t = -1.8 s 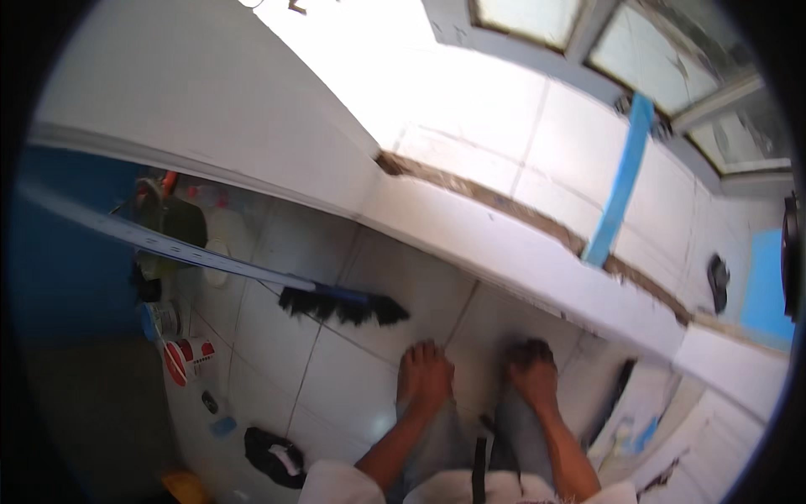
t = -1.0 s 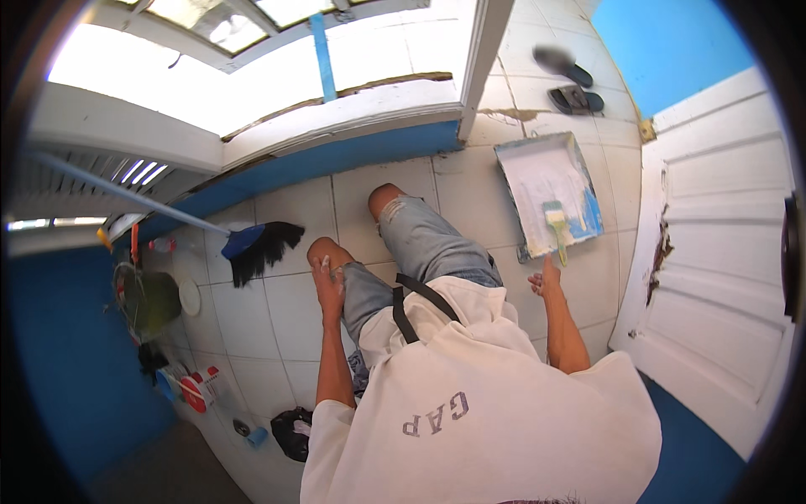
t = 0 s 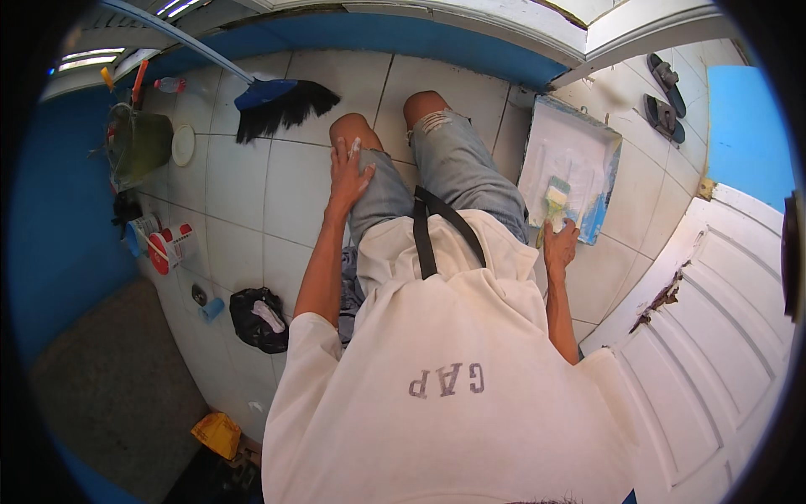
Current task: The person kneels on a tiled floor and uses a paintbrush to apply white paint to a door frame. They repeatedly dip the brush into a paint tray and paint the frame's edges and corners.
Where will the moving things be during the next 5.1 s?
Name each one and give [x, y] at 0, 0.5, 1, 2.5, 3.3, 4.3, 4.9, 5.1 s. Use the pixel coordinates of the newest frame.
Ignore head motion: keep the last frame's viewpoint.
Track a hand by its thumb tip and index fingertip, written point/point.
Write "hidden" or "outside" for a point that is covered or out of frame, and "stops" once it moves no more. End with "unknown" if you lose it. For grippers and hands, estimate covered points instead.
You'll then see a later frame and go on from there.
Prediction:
yellow-handled paintbrush: [554, 210] [569, 208] [568, 182] [452, 17] outside [578, 144] [569, 173] [580, 182]
right hand: [546, 222]/[558, 226] [567, 221]/[577, 220] [567, 185]/[571, 184] [453, 47]/[456, 41] [466, 20]/[471, 14] [584, 147]/[582, 151] [570, 178]/[572, 179] [586, 189]/[582, 190]

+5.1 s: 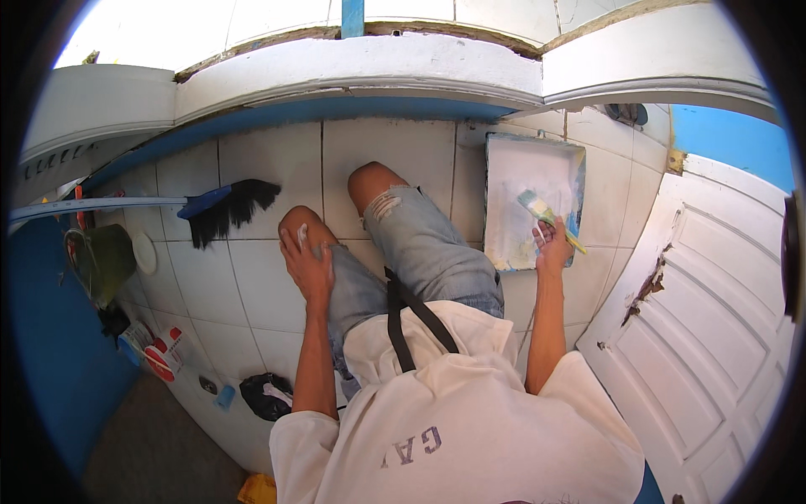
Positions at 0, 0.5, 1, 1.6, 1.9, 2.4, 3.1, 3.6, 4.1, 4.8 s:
yellow-handled paintbrush: [549, 218] [542, 125] [527, 74] [525, 36] [473, 25] [514, 36] [499, 48] [310, 42] [320, 51] [327, 35]
right hand: [556, 216]/[552, 215] [534, 137]/[540, 111] [513, 77]/[523, 62] [504, 38]/[521, 45] [458, 28]/[476, 31] [490, 28]/[518, 33] [473, 47]/[483, 42] [298, 51]/[306, 39] [301, 55]/[313, 46] [296, 45]/[312, 34]

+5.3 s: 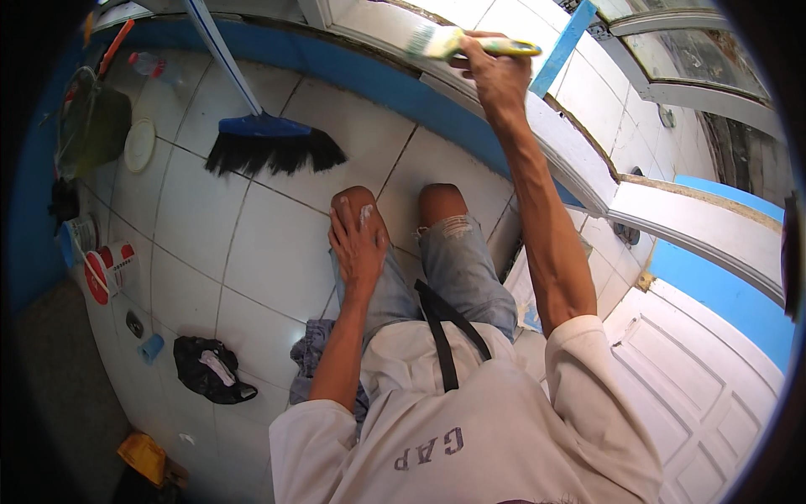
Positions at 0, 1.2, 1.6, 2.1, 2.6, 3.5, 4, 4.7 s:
yellow-handled paintbrush: [469, 45] [579, 134] [627, 208] [550, 252] [542, 286] [522, 93] [513, 47] [491, 40]
right hand: [465, 40]/[468, 35] [582, 132]/[577, 128] [624, 203]/[625, 200] [548, 252]/[552, 246] [545, 287]/[545, 283] [531, 94]/[526, 85] [492, 38]/[501, 41] [465, 30]/[478, 35]

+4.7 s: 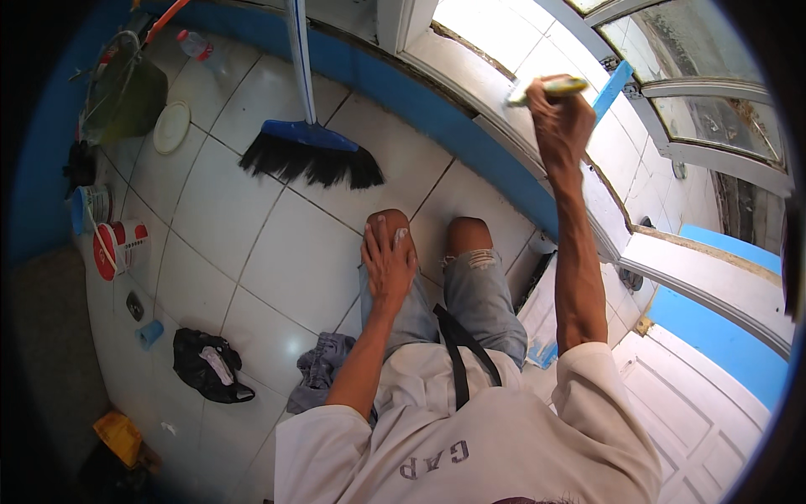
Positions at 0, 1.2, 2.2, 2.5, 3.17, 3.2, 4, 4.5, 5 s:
yellow-handled paintbrush: [544, 89] [497, 65] [547, 116] [614, 206] [620, 227] [623, 230] [655, 206] [651, 208] [643, 214]
right hand: [524, 77]/[533, 82] [489, 57]/[497, 60] [541, 108]/[539, 109] [616, 200]/[615, 199] [619, 219]/[622, 217] [621, 225]/[624, 223] [653, 200]/[660, 205] [651, 203]/[657, 206] [639, 208]/[647, 212]

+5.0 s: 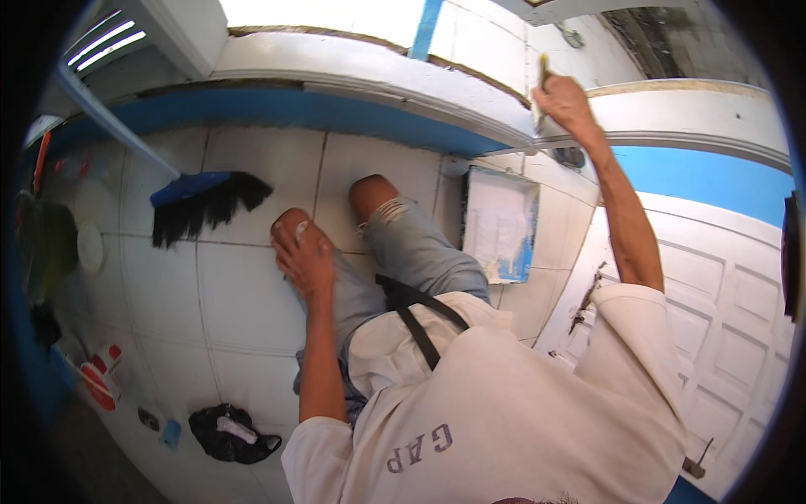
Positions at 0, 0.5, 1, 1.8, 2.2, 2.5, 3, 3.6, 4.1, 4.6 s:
yellow-handled paintbrush: [542, 93] [613, 99] [755, 113] [728, 61] hidden hidden hidden [728, 138] hidden hidden
left hand: [319, 242]/[299, 226] [318, 238]/[299, 222] [317, 237]/[298, 220] [316, 238]/[298, 221] [315, 236]/[298, 219] [316, 235]/[299, 218] [315, 235]/[297, 219] [313, 235]/[296, 219] [265, 253]/[256, 259] [275, 248]/[264, 255]
right hand: [534, 89]/[547, 89] [610, 93]/[619, 92] unknown

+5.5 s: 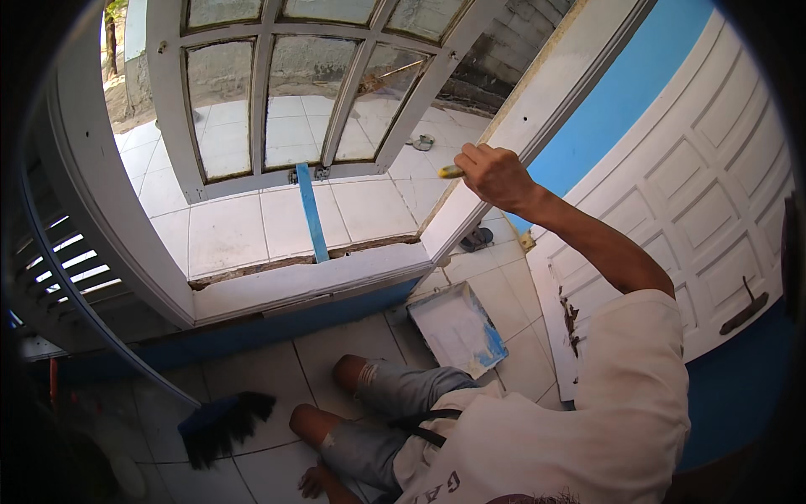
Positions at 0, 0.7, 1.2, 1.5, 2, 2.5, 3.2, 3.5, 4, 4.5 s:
yellow-handled paintbrush: [469, 169] [508, 149] [546, 117] [513, 239] [463, 314] [470, 307] [463, 339] [493, 339] [609, 229] [515, 145]
left hand: [299, 461]/[295, 470] [294, 472]/[292, 481] [292, 464]/[287, 471] [298, 474]/[295, 478] [309, 484]/[301, 489] [350, 490]/[342, 486] [291, 470]/[286, 472] [278, 472]/[264, 468] [284, 452]/[269, 450] [287, 458]/[272, 452]
right hand: [469, 171]/[472, 165] [504, 159]/[499, 150] [546, 126]/[551, 117] [514, 237]/[515, 232] [463, 313]/[464, 311] [471, 308]/[470, 306] [464, 342]/[465, 334] [498, 337]/[493, 334] [625, 236]/[617, 226] [508, 153]/[515, 141]

